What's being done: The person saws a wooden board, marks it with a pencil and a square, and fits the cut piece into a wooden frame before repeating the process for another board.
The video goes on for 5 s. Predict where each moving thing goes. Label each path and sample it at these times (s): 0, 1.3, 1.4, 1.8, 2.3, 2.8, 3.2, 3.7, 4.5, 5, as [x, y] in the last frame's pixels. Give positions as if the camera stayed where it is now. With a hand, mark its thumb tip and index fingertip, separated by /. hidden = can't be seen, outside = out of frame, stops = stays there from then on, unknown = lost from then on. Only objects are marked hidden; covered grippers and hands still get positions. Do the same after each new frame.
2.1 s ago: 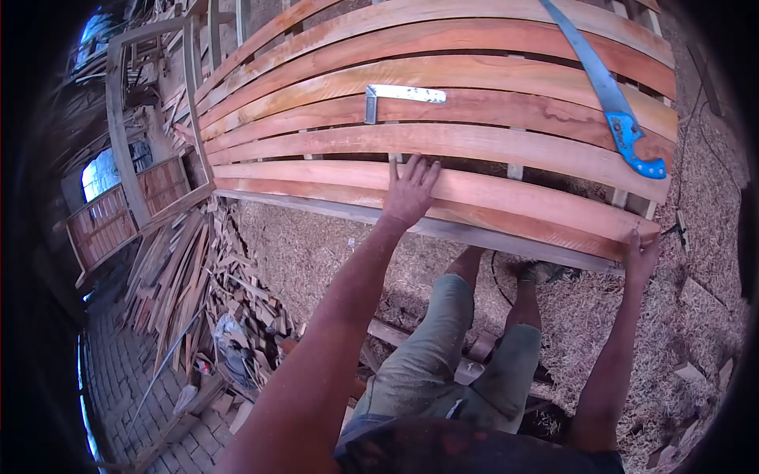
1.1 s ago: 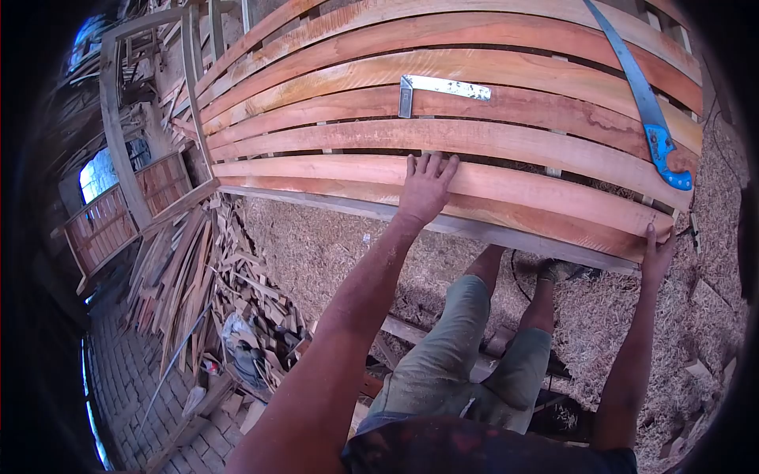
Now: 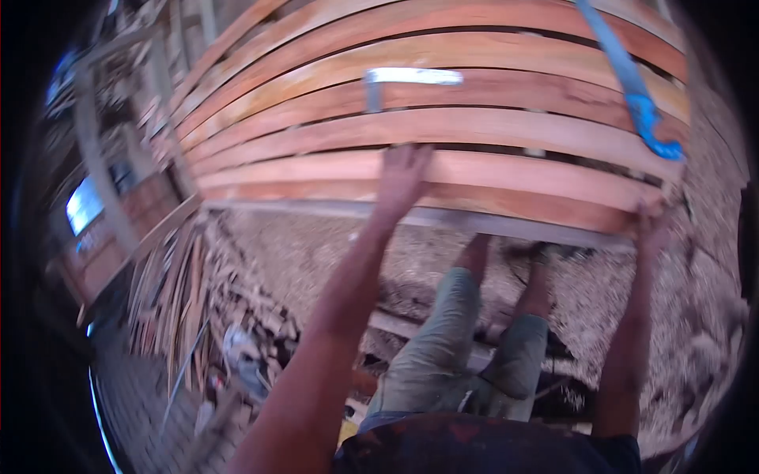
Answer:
pale pink wooden board: [439, 124] [439, 124] [433, 124] [428, 138] [424, 137] [505, 139] [522, 137] [531, 141] [546, 147] [559, 149]
salmon pink wooden board: [441, 167] [514, 170] stops
left hand: [426, 184]/[428, 147] [445, 177]/[431, 144] [448, 162]/[427, 128] [431, 157]/[415, 119] [429, 161]/[418, 122] [534, 176]/[538, 139] [665, 184]/[663, 157] [666, 185]/[664, 162] [665, 171]/[661, 162] [664, 171]/[661, 161]
right hand: [638, 204]/[661, 202] [681, 179]/[695, 187] [670, 168]/[679, 170] [666, 185]/[672, 180] [666, 186]/[672, 178] [663, 193]/[671, 181] unknown

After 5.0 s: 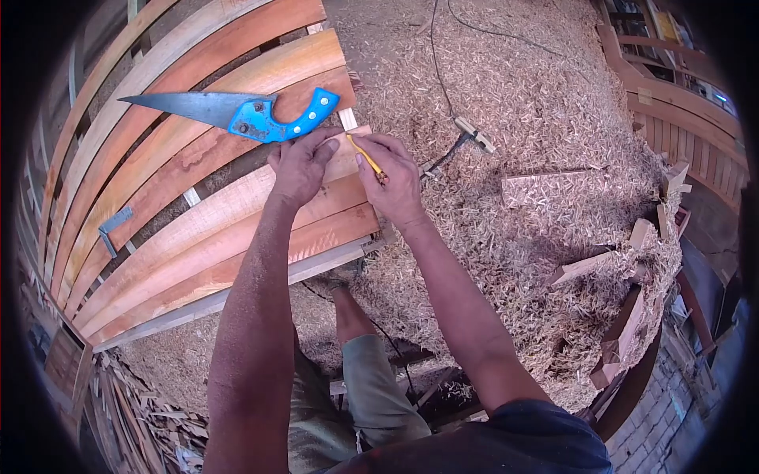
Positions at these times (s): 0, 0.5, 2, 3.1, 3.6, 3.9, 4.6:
metal try square: [113, 223] [113, 223] [305, 183] [342, 159] stops
yellow pencil: [366, 158] [367, 163] [376, 298] [416, 261] [399, 195] [381, 159] [433, 222]
pale pink wooden board: [211, 214] [211, 215] [197, 233] [232, 218] [234, 209] stops
left hand: [336, 145]/[337, 134] [337, 145]/[338, 133] [273, 183]/[276, 153] [322, 146]/[315, 125] [325, 143]/[321, 126] stops
right hand: [362, 159]/[358, 138] [361, 161]/[359, 140] [371, 297]/[371, 294] [419, 259]/[410, 255] [401, 200]/[396, 186] [387, 173]/[383, 152] [435, 262]/[446, 224]

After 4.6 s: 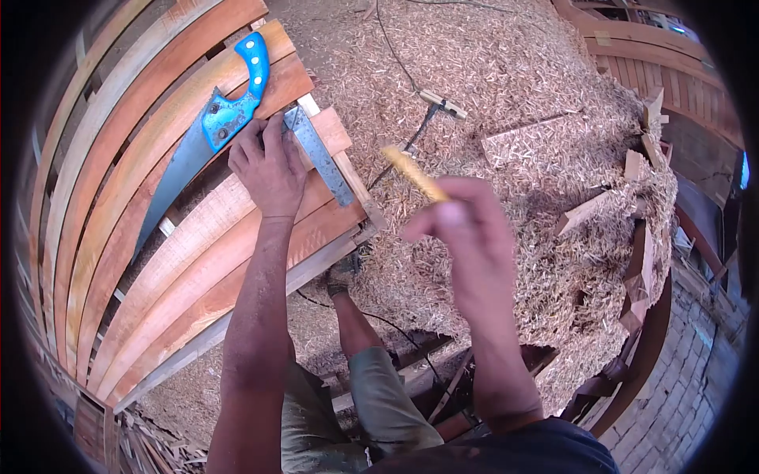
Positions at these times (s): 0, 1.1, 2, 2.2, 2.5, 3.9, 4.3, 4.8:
blue-handled hand saw: [199, 142] [199, 142] [492, 77] [499, 132] [401, 157] [398, 162] [436, 199] [435, 202]
metal try square: [312, 145] [94, 203] stops
pale pink wooden board: [199, 222] [170, 250] [194, 240] [200, 238] [201, 235] [190, 244] stops
left hand: [287, 135]/[279, 114] [130, 228]/[107, 217] [303, 186]/[272, 141] [325, 161]/[284, 128] [328, 118]/[304, 132] [332, 144]/[310, 134] stops
right hand: [430, 222]/[432, 175] [131, 197]/[108, 107] [556, 207]/[536, 158] [537, 239]/[532, 185] [456, 229]/[449, 195] [458, 212]/[448, 199] [499, 262]/[484, 242] [493, 248]/[474, 226]

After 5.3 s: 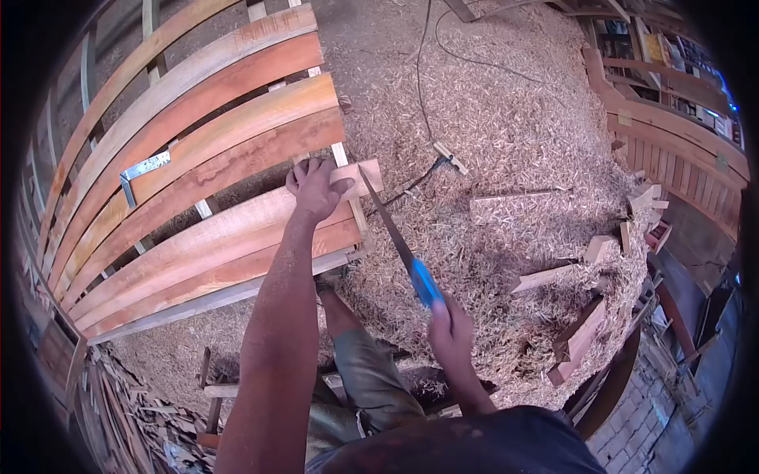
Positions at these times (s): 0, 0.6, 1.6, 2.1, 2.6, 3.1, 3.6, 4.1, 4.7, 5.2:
blue-handled hand saw: [407, 255] [404, 254] [405, 264] [405, 271] [409, 276] [409, 279] [410, 278] [415, 286] [395, 248] [390, 239]
right hand: [435, 304]/[431, 291] [427, 290]/[425, 278] [427, 301]/[423, 292] [426, 312]/[425, 296] [426, 311]/[424, 299] [429, 310]/[426, 297] [428, 315]/[428, 301] [429, 325]/[429, 308] [412, 290]/[414, 274] [404, 280]/[408, 265]

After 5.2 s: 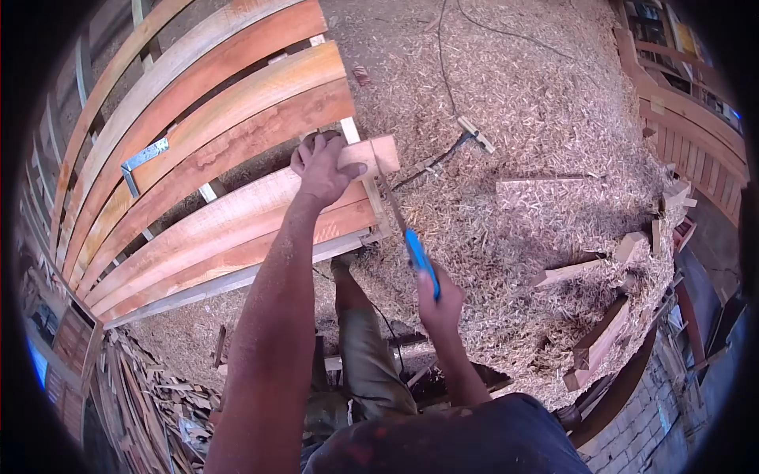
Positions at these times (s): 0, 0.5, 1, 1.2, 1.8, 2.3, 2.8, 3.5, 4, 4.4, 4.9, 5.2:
blue-handled hand saw: [406, 228] [407, 237] [284, 73] [220, 72] [229, 81] stops
pale pink wooden board: [225, 210] [227, 209] [206, 222] [193, 231] [151, 257] [150, 256] [147, 255] [250, 195] stops
left hand: [363, 172]/[345, 148] [363, 169]/[345, 145] [366, 172]/[347, 138] [301, 207]/[277, 166] [182, 253]/[170, 218] [178, 253]/[168, 219] [171, 251]/[162, 221] [181, 241]/[165, 214] [208, 210]/[198, 187] outside outside outside
right hand: [420, 272]/[425, 255] [420, 277]/[425, 259] [311, 161]/[299, 117] [276, 123]/[244, 100] [334, 165]/[380, 142] [331, 162]/[376, 137] [315, 169]/[358, 141] [340, 178]/[372, 162] [404, 192]/[408, 188] [387, 161]/[384, 156] [345, 140]/[340, 122] [339, 139]/[333, 126]

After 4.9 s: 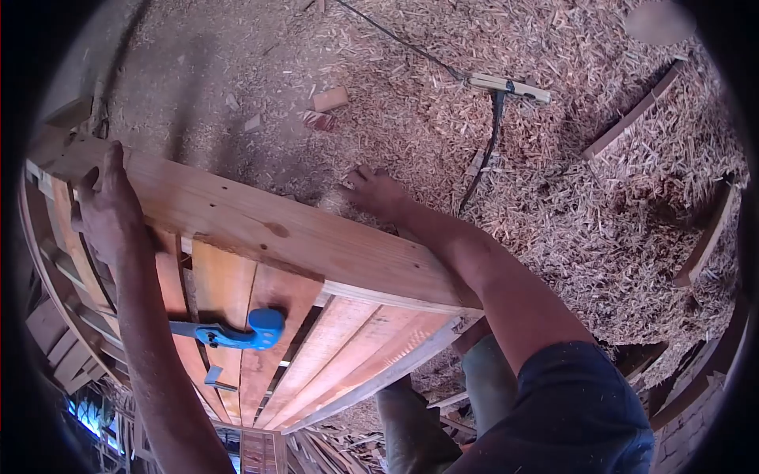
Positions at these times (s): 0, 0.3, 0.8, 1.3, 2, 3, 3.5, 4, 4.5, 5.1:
small orange wood offcut: [330, 100] [330, 100] [324, 93] [316, 116] [343, 49] [244, 62] [251, 143] [251, 144] [263, 96] [284, 40]
left hand: [116, 148]/[88, 173] [118, 149]/[94, 171] [116, 148]/[98, 168] [112, 148]/[93, 169] [113, 149]/[94, 170] [115, 151]/[96, 166] stops
right hand: [365, 203]/[343, 189] [359, 204]/[342, 195] [320, 110]/[311, 88] [322, 128]/[306, 114] [328, 57]/[352, 35] [231, 80]/[246, 63] [241, 166]/[236, 142] [248, 152]/[240, 140] [228, 113]/[229, 93] [274, 37]/[298, 18]

